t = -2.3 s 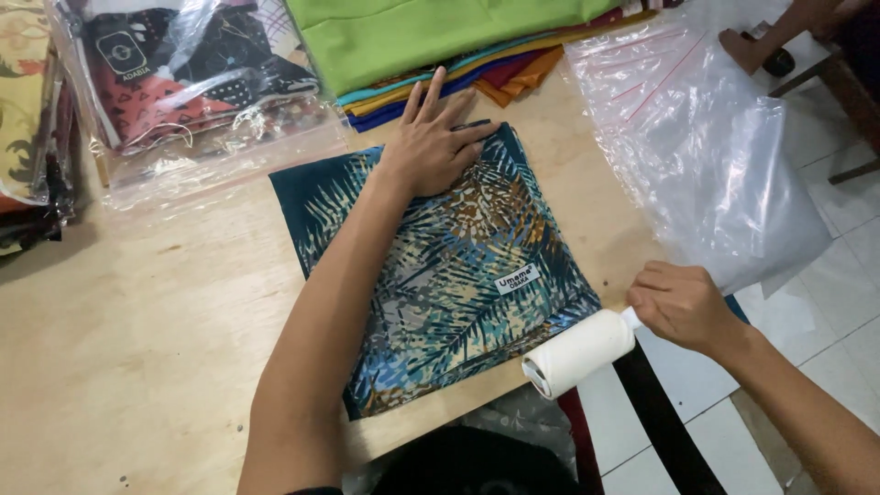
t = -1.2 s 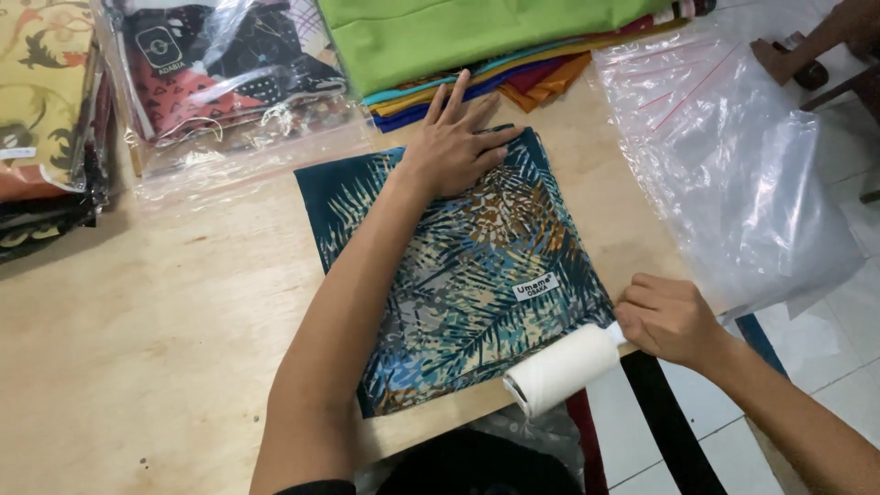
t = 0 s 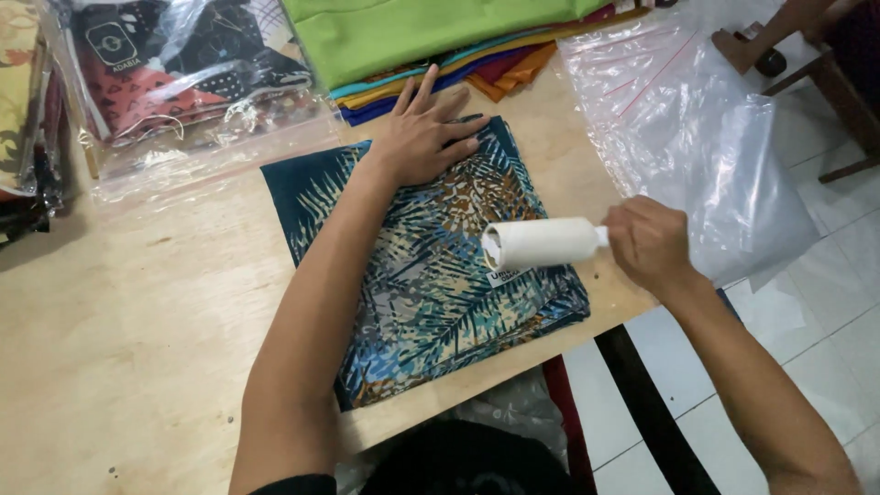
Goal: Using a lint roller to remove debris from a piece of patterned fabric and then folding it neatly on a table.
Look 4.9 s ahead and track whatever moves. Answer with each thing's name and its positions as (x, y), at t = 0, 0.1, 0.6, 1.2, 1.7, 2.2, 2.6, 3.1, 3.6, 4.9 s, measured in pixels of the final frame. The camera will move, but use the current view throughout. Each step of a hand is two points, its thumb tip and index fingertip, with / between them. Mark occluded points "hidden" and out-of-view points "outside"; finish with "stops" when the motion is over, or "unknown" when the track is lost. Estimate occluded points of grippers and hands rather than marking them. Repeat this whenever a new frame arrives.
white lint roller: (546, 243) (519, 238) (572, 352) (544, 265) (628, 221) (510, 167) (491, 100) (459, 151) (444, 150) (307, 121)
left hand: (478, 145)/(488, 118) (477, 146)/(488, 120) (478, 146)/(489, 121) (475, 139)/(488, 120) (483, 150)/(494, 142) (557, 367)/(587, 310) (558, 368)/(586, 312) (532, 384)/(554, 318) (506, 391)/(517, 306) (464, 406)/(453, 329)
right hand: (617, 213)/(614, 234) (580, 204)/(595, 230) (619, 285)/(635, 307) (599, 225)/(600, 249) (690, 200)/(703, 244) (563, 127)/(569, 156) (546, 79)/(562, 113) (506, 108)/(527, 136) (494, 108)/(508, 133) (355, 91)/(391, 122)

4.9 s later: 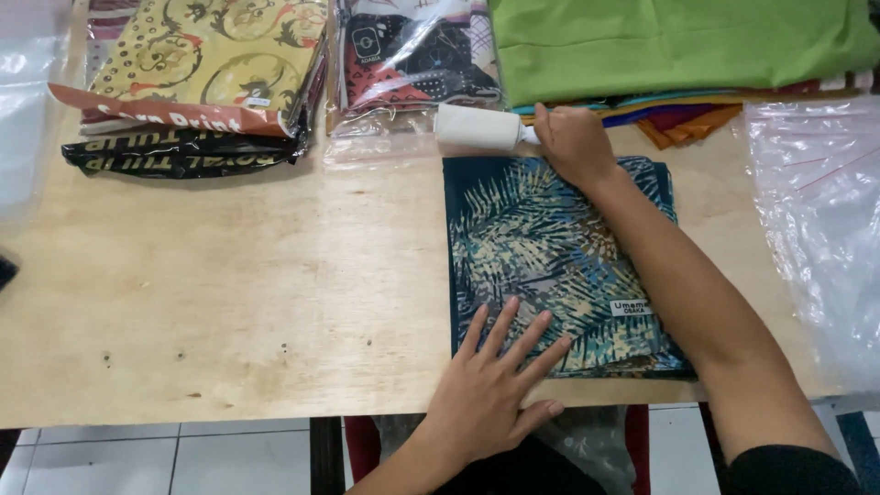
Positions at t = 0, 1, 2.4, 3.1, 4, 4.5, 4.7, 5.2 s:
white lint roller: (483, 129) (489, 204) (536, 237) (624, 236) (693, 340) (669, 280) (689, 372) (742, 206)
left hand: (566, 409)/(572, 338) (483, 172)/(473, 84) (533, 167)/(522, 85) (591, 145)/(595, 74) (606, 158)/(622, 97) (652, 184)/(661, 102) (656, 182)/(661, 100) (619, 335)/(637, 271)
right hand: (533, 113)/(553, 146) (537, 195)/(556, 206) (590, 221)/(601, 230) (703, 221)/(709, 242) (769, 300)/(762, 315) (742, 257)/(757, 284) (764, 337)/(762, 352) (817, 232)/(817, 284)

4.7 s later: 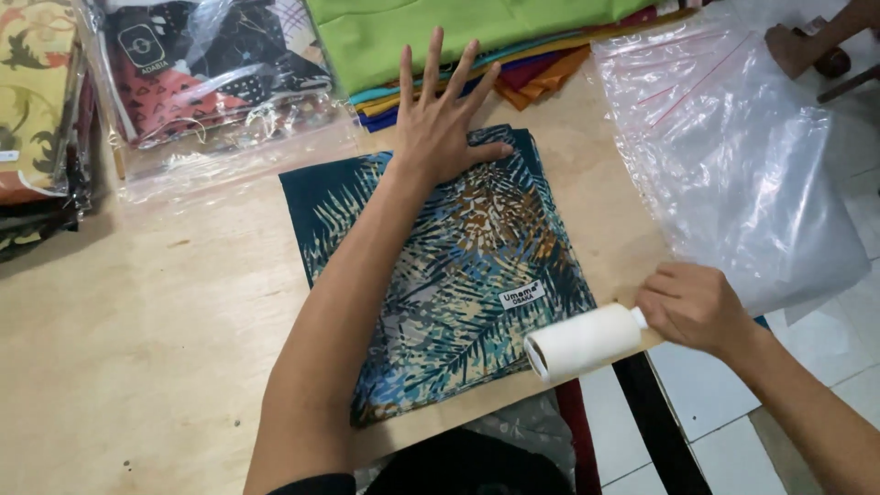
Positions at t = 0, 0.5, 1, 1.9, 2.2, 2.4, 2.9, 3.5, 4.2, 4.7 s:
white lint roller: (587, 341) (603, 176) (461, 149) (464, 121) (456, 121) (484, 107) (507, 108) (410, 161) (300, 220) (322, 249)
left hand: (517, 152)/(502, 61) (506, 334)/(513, 258) (510, 372)/(522, 293) (507, 371)/(522, 291) (507, 371)/(524, 291) (510, 371)/(524, 290) (510, 372)/(523, 289) (497, 341)/(482, 258) stops
right hand: (643, 292)/(646, 304) (668, 180)/(679, 229) (511, 125)/(536, 146) (534, 93)/(542, 132) (516, 92)/(541, 127) (552, 84)/(560, 130) (571, 84)/(575, 129) (490, 111)/(510, 147) (371, 145)/(410, 158) (378, 161)/(422, 182)

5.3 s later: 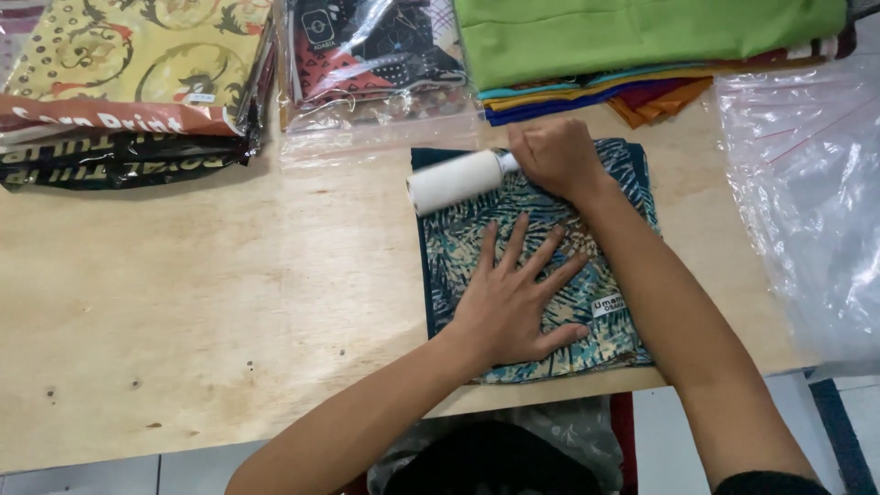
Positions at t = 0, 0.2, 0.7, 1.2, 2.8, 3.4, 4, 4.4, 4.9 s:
white lint roller: (459, 179) (462, 133) (480, 101) (861, 111) outside (849, 178) (594, 275) (619, 242) (624, 199)
folded teal leaf-patterned fabric: (539, 257) (539, 257) (539, 257) (539, 257) (646, 134) (543, 263) stops
left hand: (590, 332)/(589, 254) (593, 333)/(590, 255) (592, 334)/(592, 252) (588, 303)/(575, 233) (414, 199)/(454, 200) (574, 428)/(566, 356) (523, 432)/(500, 356) (519, 431)/(499, 358) (521, 291)/(493, 220)
right hand: (505, 132)/(538, 158) (523, 105)/(538, 148) (545, 90)/(550, 136) outside unknown

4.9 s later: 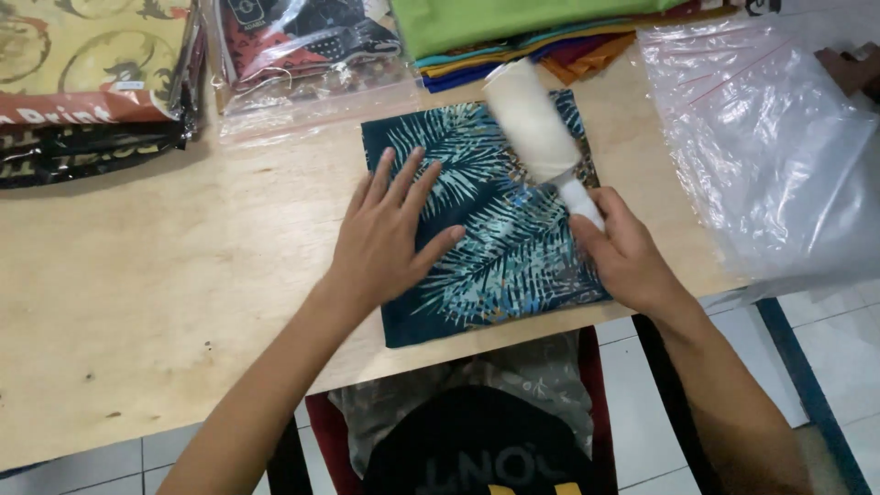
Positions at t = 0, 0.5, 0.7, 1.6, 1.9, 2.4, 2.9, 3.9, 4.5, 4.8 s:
white lint roller: (535, 127) (514, 120) (569, 78) (613, 99) (591, 190) (597, 202) (596, 223) (566, 272) (454, 182) (456, 257)
left hand: (463, 238)/(433, 175) (455, 245)/(381, 159) (457, 244)/(381, 156) (454, 234)/(372, 151) (454, 206)/(447, 159) (569, 151)/(590, 127) (565, 131)/(585, 110) (479, 130)/(497, 107) (423, 123)/(421, 66) (421, 122)/(411, 58)
right hand: (574, 219)/(575, 217) (557, 175)/(578, 175) (594, 145)/(613, 154) (646, 166)/(654, 166) (649, 229)/(649, 206) (660, 226)/(654, 204) (654, 239)/(638, 218) (639, 260)/(611, 249) (534, 200)/(517, 171) (540, 248)/(512, 234)

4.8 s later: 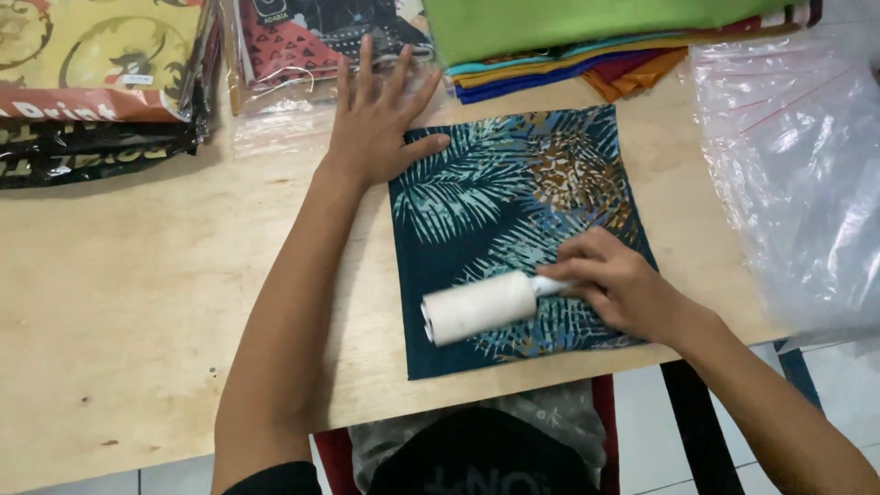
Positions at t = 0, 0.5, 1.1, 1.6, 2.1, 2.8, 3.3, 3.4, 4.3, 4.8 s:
white lint roller: (487, 304) (575, 193) (434, 179) (479, 159) (468, 138) (499, 199) (548, 182) (558, 227) (581, 152) (542, 190)
left hand: (450, 139)/(443, 66) (416, 228)/(410, 236) (510, 382)/(533, 346) (511, 372)/(532, 345) (509, 374)/(532, 347) (512, 373)/(533, 346) (511, 368)/(532, 343) (513, 368)/(532, 343) (631, 415)/(628, 311) (617, 364)/(650, 306)
right hand: (570, 284)/(541, 268) (637, 234)/(631, 201) (509, 169)/(487, 153) (552, 169)/(539, 145) (541, 141)/(528, 122) (570, 189)/(552, 173) (619, 187)/(606, 158) (628, 216)/(607, 191) (654, 178)/(648, 145) (613, 185)/(596, 168)

